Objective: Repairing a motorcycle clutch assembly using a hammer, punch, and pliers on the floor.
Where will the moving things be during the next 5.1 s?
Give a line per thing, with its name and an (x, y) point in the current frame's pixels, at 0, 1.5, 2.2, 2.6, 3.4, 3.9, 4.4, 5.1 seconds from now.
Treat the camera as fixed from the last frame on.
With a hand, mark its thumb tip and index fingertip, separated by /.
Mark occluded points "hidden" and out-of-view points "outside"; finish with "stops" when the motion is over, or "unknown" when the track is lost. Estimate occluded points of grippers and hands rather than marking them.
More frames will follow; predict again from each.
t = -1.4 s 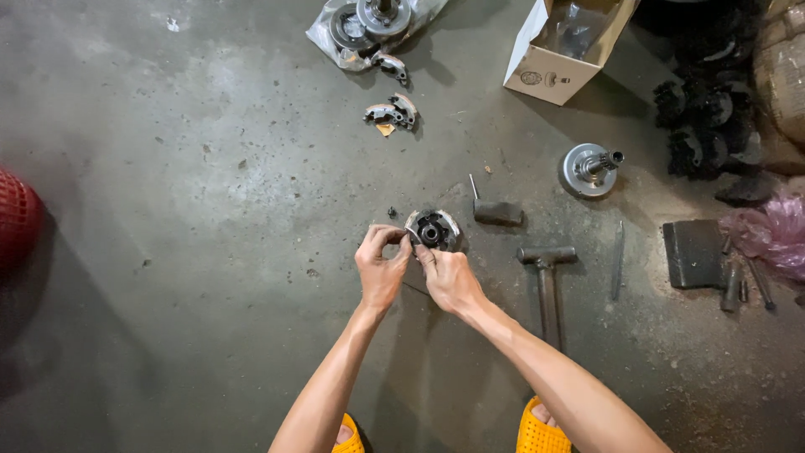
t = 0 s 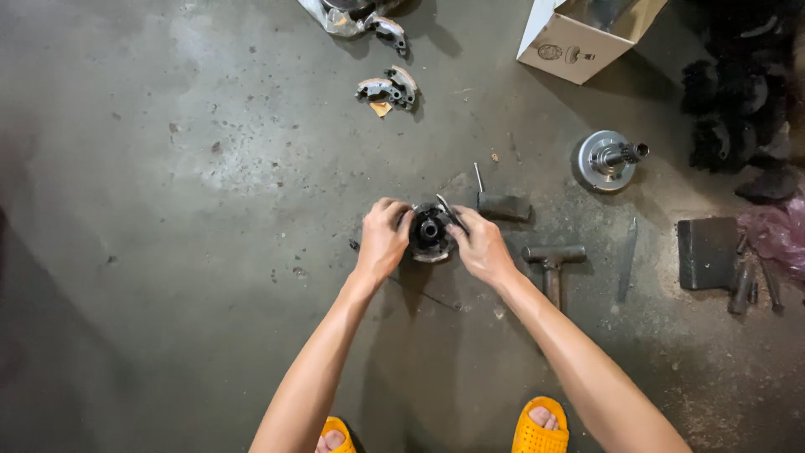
metal pliers: (453, 216) (454, 240) (456, 233) (457, 237) (456, 229) (438, 220) (479, 215) (436, 277)
left hand: (412, 213)/(412, 213) (423, 223)/(427, 211) (423, 224)/(428, 211) (425, 222)/(429, 212) (421, 227)/(416, 205) (434, 276)/(407, 224) (424, 253)/(409, 200) (375, 253)/(371, 237)
right hand: (450, 227)/(448, 219) (453, 219)/(454, 229) (451, 218)/(456, 231) (451, 220)/(455, 235) (457, 218)/(454, 231) (442, 216)/(447, 227) (466, 216)/(475, 206) (436, 287)/(443, 306)

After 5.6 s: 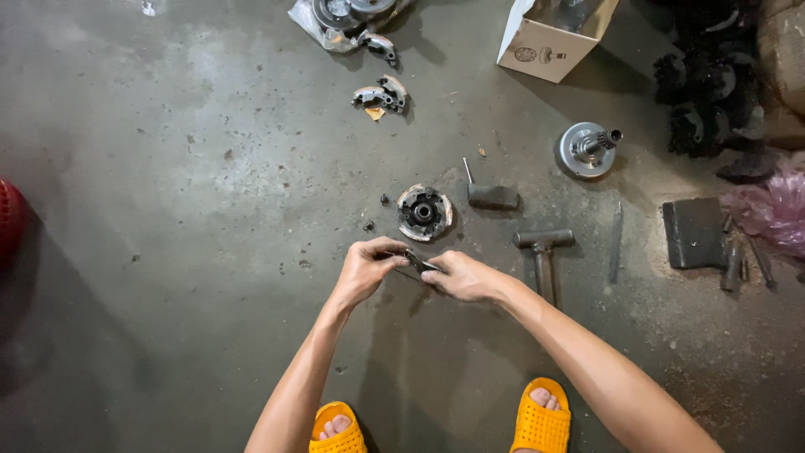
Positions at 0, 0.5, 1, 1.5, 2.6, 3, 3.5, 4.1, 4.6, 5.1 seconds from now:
metal pliers: (423, 266) (426, 270) (429, 285) (470, 248) (446, 233) (477, 215) (431, 241) (419, 255) (424, 257) (456, 217)
small black rubber damper: (405, 253) (409, 261) (416, 272) (422, 231) hidden hidden hidden hidden hidden hidden
small black rubber damper: (369, 226) (369, 226) (369, 226) (369, 226) (369, 226) (365, 214) (373, 211) (398, 243) (409, 246) (389, 238)
left hand: (407, 265)/(407, 251) (419, 275)/(420, 262) (416, 280)/(424, 269) (419, 236)/(421, 233) (430, 235)/(430, 225) (367, 214)/(366, 198) (375, 221)/(373, 207) (413, 262)/(412, 245) (423, 263)/(419, 244) (390, 233)/(388, 233)
right hand: (425, 275)/(441, 290) (426, 288)/(443, 295) (426, 302)/(437, 318) (457, 248)/(456, 266) (447, 239)/(449, 256) (464, 227)/(462, 233) (428, 250)/(439, 266) (425, 272)/(437, 285) (419, 275)/(442, 290) (454, 230)/(460, 236)

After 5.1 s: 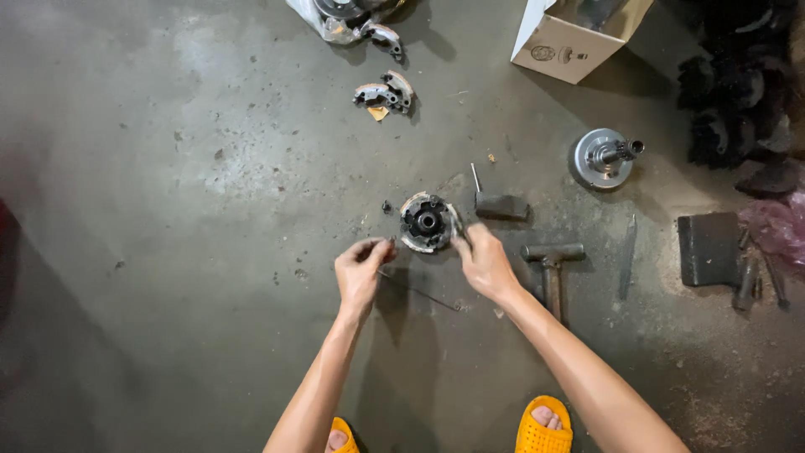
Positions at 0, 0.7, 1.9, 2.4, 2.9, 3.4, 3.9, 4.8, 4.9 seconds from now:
round clutch shoe assembly: (428, 223) (413, 210) (419, 219) (419, 219) (419, 219) (419, 219) (419, 219) (415, 214) (416, 209)
metal pliers: (459, 228) (458, 228) (464, 219) (446, 237) (420, 269) (425, 279) (430, 272) (444, 232) (447, 227)
small black rubber damper: (389, 248) (418, 227) hidden hidden hidden hidden hidden hidden hidden
small black rubber damper: (386, 206) (386, 206) (364, 200) (368, 211) (402, 251) (405, 262) (413, 258) (388, 206) (399, 203)
left hand: (389, 244)/(387, 243) (418, 228)/(417, 224) (367, 214)/(359, 190) (371, 218)/(362, 202) (404, 260)/(403, 246) (410, 273)/(412, 259) (421, 273)/(420, 253) (392, 216)/(390, 210) (405, 208)/(404, 205)
right hand: (457, 242)/(463, 247) (455, 240)/(449, 254) (454, 236)/(448, 242) (440, 247)/(441, 265) (423, 276)/(432, 298) (419, 291)/(433, 305) (418, 289)/(436, 306) (437, 246)/(435, 256) (446, 240)/(437, 247)

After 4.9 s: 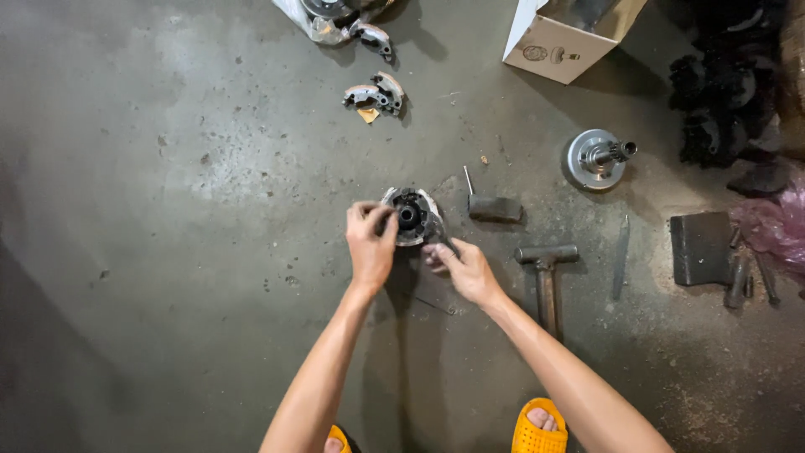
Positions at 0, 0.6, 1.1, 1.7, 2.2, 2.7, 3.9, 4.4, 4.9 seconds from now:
round clutch shoe assembly: (409, 216) (404, 217) (407, 217) (404, 219) (412, 247) (412, 250) (413, 256) stops
metal pliers: (441, 235) (443, 236) (451, 226) (475, 237) stops
thin wire spring hook: (420, 298) (420, 298) (420, 298) (422, 269) (424, 246) (408, 249) (404, 261) hidden hidden
left hand: (396, 215)/(395, 212) (415, 235)/(413, 232) (419, 238)/(418, 230) (417, 249)/(385, 186) (403, 262)/(369, 218) (405, 264)/(390, 234) (406, 260)/(395, 250) (413, 265)/(398, 260) (414, 264)/(400, 256)
right hand: (439, 246)/(430, 253) (442, 248)/(441, 264) (452, 237)/(459, 241) (441, 311)/(441, 307) (452, 248)/(460, 252) (431, 251)/(437, 253) (428, 270)/(427, 275) (417, 261)/(420, 258) (419, 259)/(424, 258)

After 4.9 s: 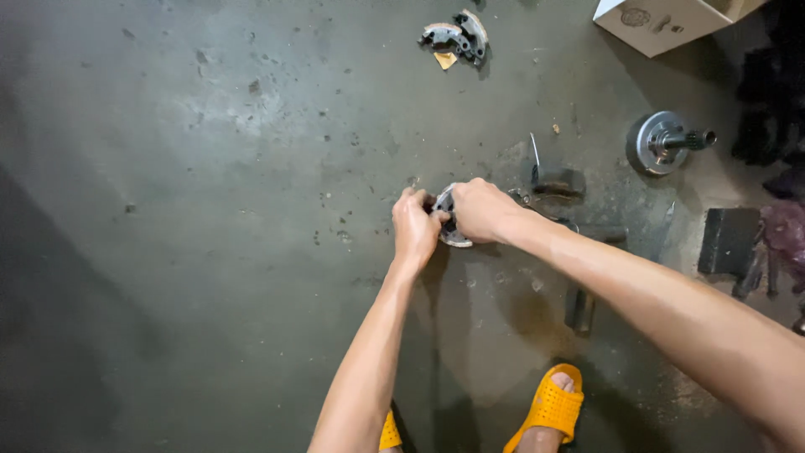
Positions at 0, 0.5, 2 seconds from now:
round clutch shoe assembly: (454, 216) (473, 187) (475, 225)
left hand: (448, 218)/(434, 208) (445, 212)/(441, 210) (445, 191)/(451, 203)
right hand: (464, 214)/(465, 214) (429, 202)/(434, 202) (467, 212)/(469, 209)

